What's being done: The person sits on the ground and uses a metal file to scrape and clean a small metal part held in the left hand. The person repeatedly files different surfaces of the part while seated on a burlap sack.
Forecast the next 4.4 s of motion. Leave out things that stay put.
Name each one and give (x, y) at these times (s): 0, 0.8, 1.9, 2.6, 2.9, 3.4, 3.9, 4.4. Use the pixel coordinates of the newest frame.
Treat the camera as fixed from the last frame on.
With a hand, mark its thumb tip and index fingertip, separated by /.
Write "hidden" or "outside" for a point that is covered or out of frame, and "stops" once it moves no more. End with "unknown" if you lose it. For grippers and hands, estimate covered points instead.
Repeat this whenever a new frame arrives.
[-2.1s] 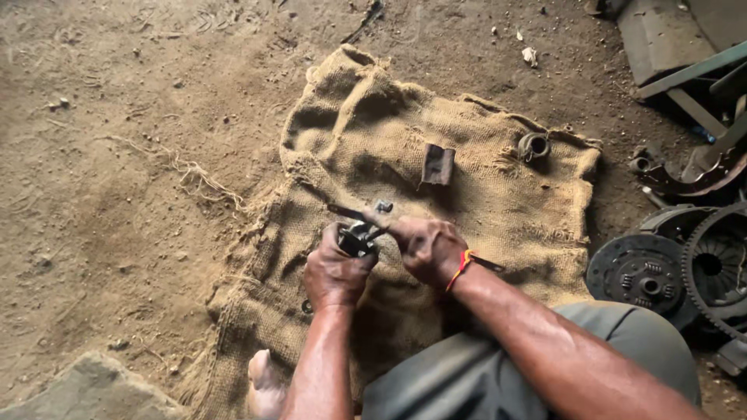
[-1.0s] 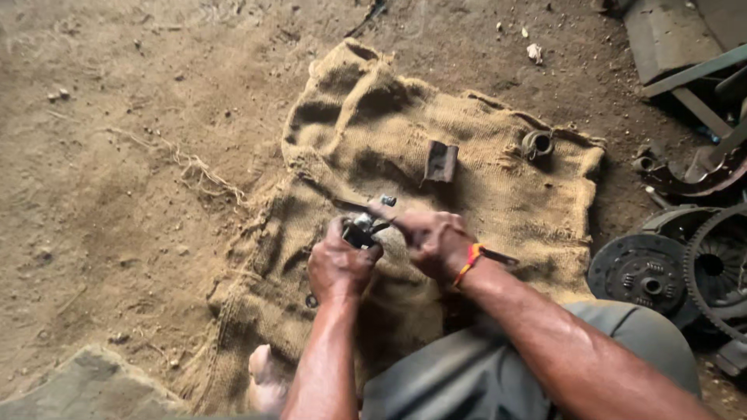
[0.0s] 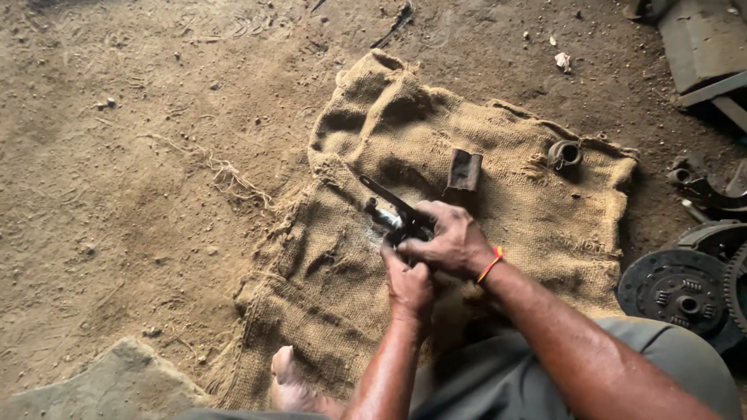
metal cylinder part with black flange and rod: (396, 232) (369, 212) (378, 217) (381, 213) stops
long flat metal file blade: (414, 217) (426, 208) (405, 227) (443, 240) (447, 230) (417, 219) (476, 227) (476, 242)
left hand: (422, 263)/(399, 229) (344, 230)/(352, 238) (350, 244)/(372, 241) (385, 244)/(373, 242) stops
right hand: (404, 246)/(411, 212) (429, 213)/(424, 213) (406, 230)/(409, 222) (395, 221)/(397, 212) (394, 216)/(398, 207) (411, 225)/(416, 220) (385, 218)/(394, 213) (390, 227)/(398, 222)

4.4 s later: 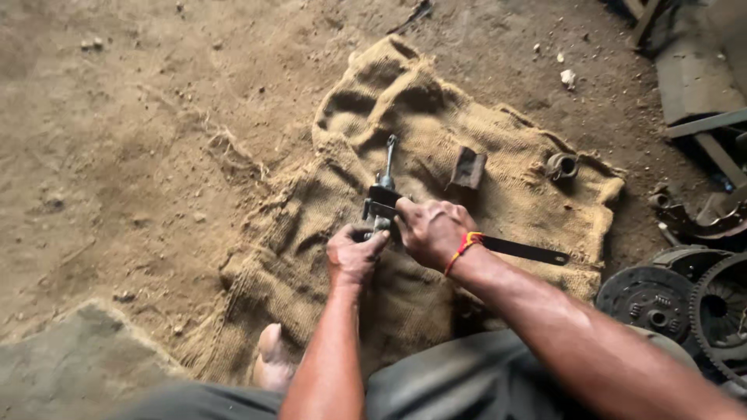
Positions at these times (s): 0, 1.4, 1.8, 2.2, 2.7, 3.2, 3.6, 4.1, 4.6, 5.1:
metal cylinder part with black flange and rod: (382, 201) (382, 200) (382, 199) (382, 201) (383, 202) (380, 201) (385, 200) (377, 213) (356, 208) (373, 228)
long flat metal file blade: (481, 241) (477, 238) (481, 236) (482, 236) (484, 251) (429, 218) stops
left hand: (385, 234)/(374, 233) (386, 232)/(378, 231) (390, 236)/(379, 232) (389, 235)/(379, 232) (387, 235)/(374, 232) (397, 237)/(381, 230) (395, 208)/(367, 174) (365, 193)/(350, 221) (359, 196)/(332, 199) (384, 242)/(372, 227)
right hand: (397, 218)/(405, 214) (395, 211)/(405, 209) (401, 214)/(407, 210) (400, 211)/(406, 207) (397, 223)/(405, 210) (430, 225)/(435, 220) (436, 225)/(444, 218) stops

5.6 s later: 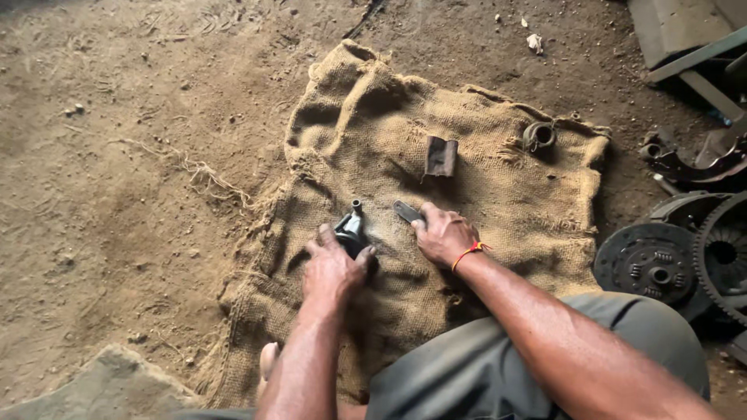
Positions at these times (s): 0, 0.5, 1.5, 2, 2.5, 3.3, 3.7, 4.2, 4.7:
metal cylinder part with black flange and rod: (349, 237) (356, 241) (358, 239) (357, 235) stops
long flat metal file blade: (410, 213) (380, 216) (428, 220) (454, 222) (451, 207) (460, 205) (466, 219) (469, 237) (460, 229)
left hand: (371, 248)/(320, 226) (379, 264)/(330, 232) (375, 264)/(324, 228) (381, 259)/(321, 227) (381, 261)/(322, 227) (371, 254)/(322, 223) (366, 247)/(321, 218) (378, 260)/(319, 228) (376, 257)/(323, 226)
right hand: (416, 222)/(424, 216) (389, 224)/(383, 203) (369, 229)/(376, 217) (365, 214)/(377, 205) (376, 211)/(391, 209) (371, 222)/(395, 210) (370, 220)/(386, 213) (380, 232)/(381, 221) (365, 225)/(376, 216)

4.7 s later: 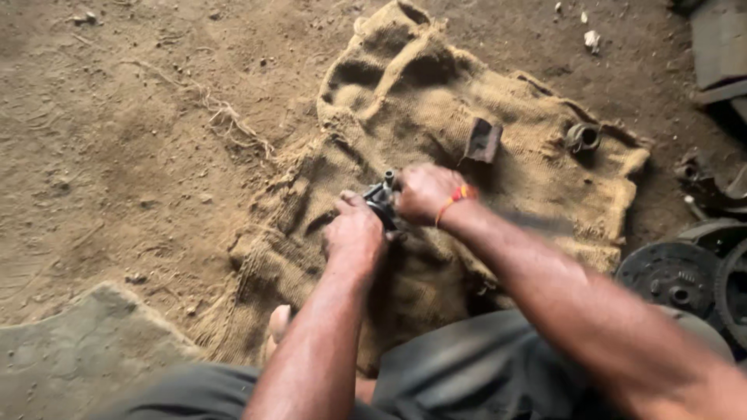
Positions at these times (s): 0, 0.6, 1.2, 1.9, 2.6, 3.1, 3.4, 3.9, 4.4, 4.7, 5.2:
long flat metal file blade: (488, 216) (468, 196) (470, 199) (470, 186) (475, 191) (479, 201) (485, 218) (389, 190) (395, 204) stops
left hand: (391, 233)/(338, 193) (388, 234)/(340, 194) (378, 224)/(337, 189) (395, 237)/(334, 193) (388, 233)/(333, 189) (395, 238)/(336, 193) (388, 234)/(335, 193) (393, 236)/(336, 196) (390, 238)/(333, 192) (380, 229)/(335, 193) (394, 240)/(341, 195)
right hand: (391, 198)/(400, 191) (388, 198)/(398, 189) (383, 193)/(396, 187) (393, 189)/(398, 178) (400, 192)/(402, 190) (407, 188)/(407, 184) (396, 199)/(404, 190) (390, 191)/(400, 185) (392, 211)/(396, 199) (392, 204)/(403, 189) (395, 202)/(404, 189)

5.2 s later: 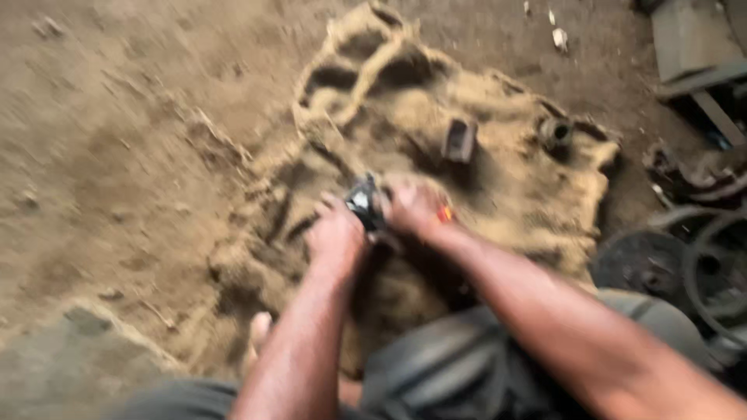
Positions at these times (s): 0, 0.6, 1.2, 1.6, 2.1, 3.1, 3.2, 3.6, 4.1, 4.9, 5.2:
metal cylinder part with black flange and rod: (362, 207) (362, 207) (350, 211) (343, 204) (353, 197) (344, 214) (351, 208) (370, 208) (387, 210) (382, 205) (377, 200)
long flat metal file blade: (376, 196) (375, 199) (409, 199) (410, 195) (422, 195) (418, 189) (418, 192) (456, 257) stops
left hand: (378, 237)/(322, 194) (370, 229)/(318, 191) (387, 235)/(312, 194) (367, 212)/(317, 206) (355, 207)/(328, 152) (324, 194)/(350, 204) (334, 188)/(353, 194) (353, 181)/(374, 190) (377, 188)/(353, 220) (370, 181)/(348, 213) (361, 175)/(350, 204)
right hand: (378, 198)/(387, 185) (376, 209)/(379, 204) (414, 206)/(419, 203) (417, 202)/(421, 204) (426, 202)/(430, 201) (424, 196)/(427, 197) (424, 199)/(428, 197) (400, 249)/(400, 221) (396, 241)/(400, 234) (387, 237)/(398, 217) (382, 243)/(388, 225)

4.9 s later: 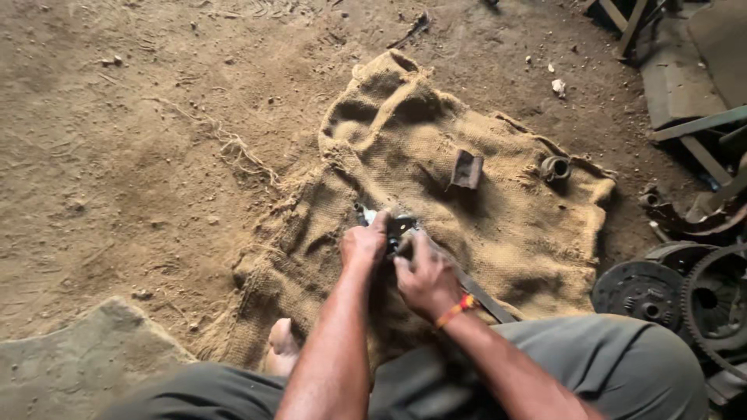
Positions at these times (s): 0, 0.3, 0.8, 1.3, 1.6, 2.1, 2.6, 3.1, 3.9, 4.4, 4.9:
metal cylinder part with black flange and rod: (396, 232) (391, 228) (378, 215) (392, 209) (399, 220) (378, 218) (378, 213) (382, 225) (386, 237) (387, 244) (377, 243)
long flat metal file blade: (463, 280) (460, 279) (404, 224) (456, 261) (465, 274) (440, 259) (442, 256) (446, 270) (453, 280) (452, 281) (454, 289)
left hand: (385, 209)/(364, 239) (377, 205)/(366, 233) (372, 201)/(372, 206) (379, 197)/(375, 219) (389, 207)/(383, 228) (367, 201)/(366, 221) (367, 199)/(368, 218) (365, 205)/(375, 207) (344, 199)/(376, 208) (348, 209)/(378, 217) (345, 208)/(373, 214)
right hand: (400, 256)/(409, 238) (395, 261)/(401, 244) (380, 241)/(381, 225) (385, 247)/(386, 232) (374, 235)/(376, 223) (361, 245)/(360, 224) (365, 243)/(366, 227) (378, 265)/(387, 232) (405, 255)/(398, 241) (381, 247)/(382, 237) (378, 225)/(385, 242)

